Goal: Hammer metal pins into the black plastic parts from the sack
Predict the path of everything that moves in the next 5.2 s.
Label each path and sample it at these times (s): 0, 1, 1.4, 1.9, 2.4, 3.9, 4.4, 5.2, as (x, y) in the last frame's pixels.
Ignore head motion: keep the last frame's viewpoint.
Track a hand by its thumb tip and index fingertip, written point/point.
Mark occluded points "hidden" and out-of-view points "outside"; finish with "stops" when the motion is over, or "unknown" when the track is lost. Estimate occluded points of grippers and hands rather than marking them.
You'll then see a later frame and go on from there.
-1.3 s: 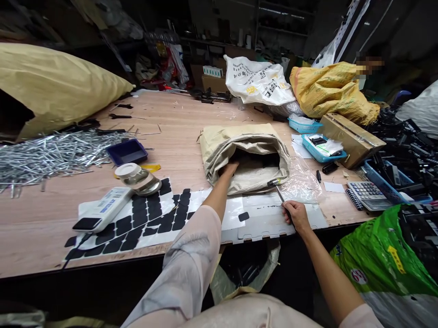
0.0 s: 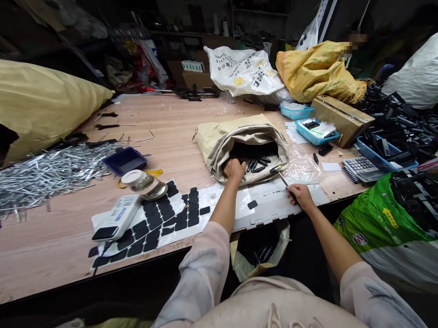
small hammer: (284, 180) (286, 184) (281, 189) (274, 193) (284, 183) (285, 182) (283, 186) (276, 190)
black plastic part: hidden (261, 189) (261, 189) (259, 189) (266, 198) hidden hidden hidden
black plastic part: hidden hidden hidden hidden hidden (243, 169) (265, 189) (261, 188)
left hand: (243, 163)/(240, 165) (261, 192)/(262, 187) (262, 192)/(262, 188) (262, 192)/(262, 189) (268, 203)/(267, 200) (244, 175)/(246, 170) (261, 192)/(263, 187) (262, 192)/(263, 187)
right hand: (286, 186)/(286, 190) (290, 193)/(288, 194) (287, 198)/(285, 198) (282, 200)/(280, 198) (288, 190)/(287, 193) (288, 190)/(286, 193) (287, 195)/(286, 195) (283, 199)/(281, 197)

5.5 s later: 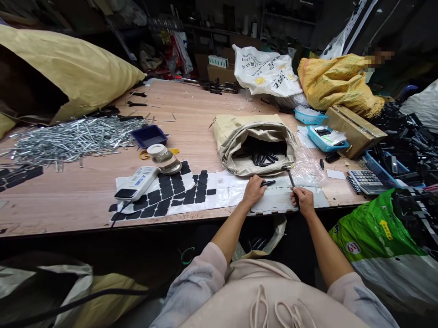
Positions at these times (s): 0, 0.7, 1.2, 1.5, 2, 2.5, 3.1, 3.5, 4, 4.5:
black plastic part: hidden hidden hidden (248, 155) (269, 185) (268, 184) (268, 184) (273, 223) hidden hidden
left hand: (265, 186)/(267, 182) (257, 234)/(258, 232) (249, 157)/(248, 157) (250, 159)/(250, 158) (268, 187)/(268, 184) (268, 186)/(269, 183) (268, 186)/(269, 183) (274, 222)/(274, 218) (274, 217)/(274, 215) (256, 160)/(254, 160)

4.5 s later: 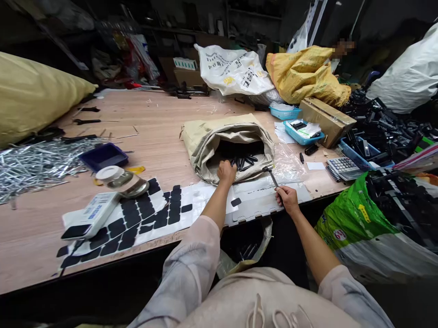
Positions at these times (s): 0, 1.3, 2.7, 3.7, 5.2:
small hammer: (274, 180) (265, 187) (271, 181) (267, 184) (270, 180)
black plastic part: hidden hidden hidden (248, 188) (254, 251)
left hand: (233, 165)/(232, 165) (249, 190)/(250, 187) (234, 162)/(237, 164) (247, 190)/(248, 185) (254, 259)/(254, 255)

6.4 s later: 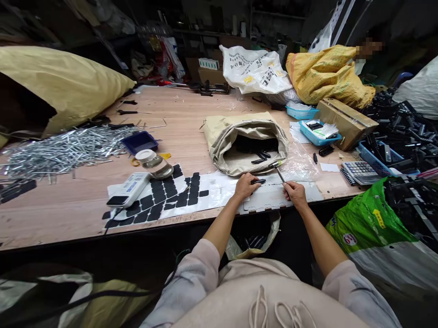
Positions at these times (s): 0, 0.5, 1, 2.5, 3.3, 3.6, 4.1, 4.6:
black plastic part: hidden hidden hidden (259, 158) (259, 181) (258, 181) (259, 181) (259, 224)
left hand: (260, 184)/(259, 181) (260, 183)/(260, 180) (260, 183)/(260, 180) (260, 159)/(260, 157) (260, 183)/(259, 179) (260, 183)/(259, 179) (260, 183)/(260, 180) (260, 226)/(261, 222)

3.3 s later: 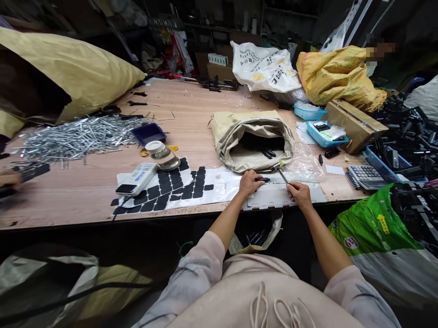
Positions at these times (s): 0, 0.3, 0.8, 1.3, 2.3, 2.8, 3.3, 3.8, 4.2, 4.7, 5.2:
black plastic part: (264, 179) (262, 179) (263, 179) (261, 221) hidden hidden hidden hidden hidden hidden hidden
black plastic part: hidden hidden hidden hidden hidden (263, 180) (262, 179) (263, 179) (265, 202) hidden hidden
left hand: (263, 181)/(263, 177) (264, 181)/(263, 177) (264, 181)/(264, 178) (262, 223)/(263, 219) (251, 150)/(251, 150) (264, 183)/(263, 179) (264, 181)/(264, 178) (264, 182)/(262, 179) (263, 205)/(263, 202) (266, 200)/(266, 202) (265, 157)/(270, 157)

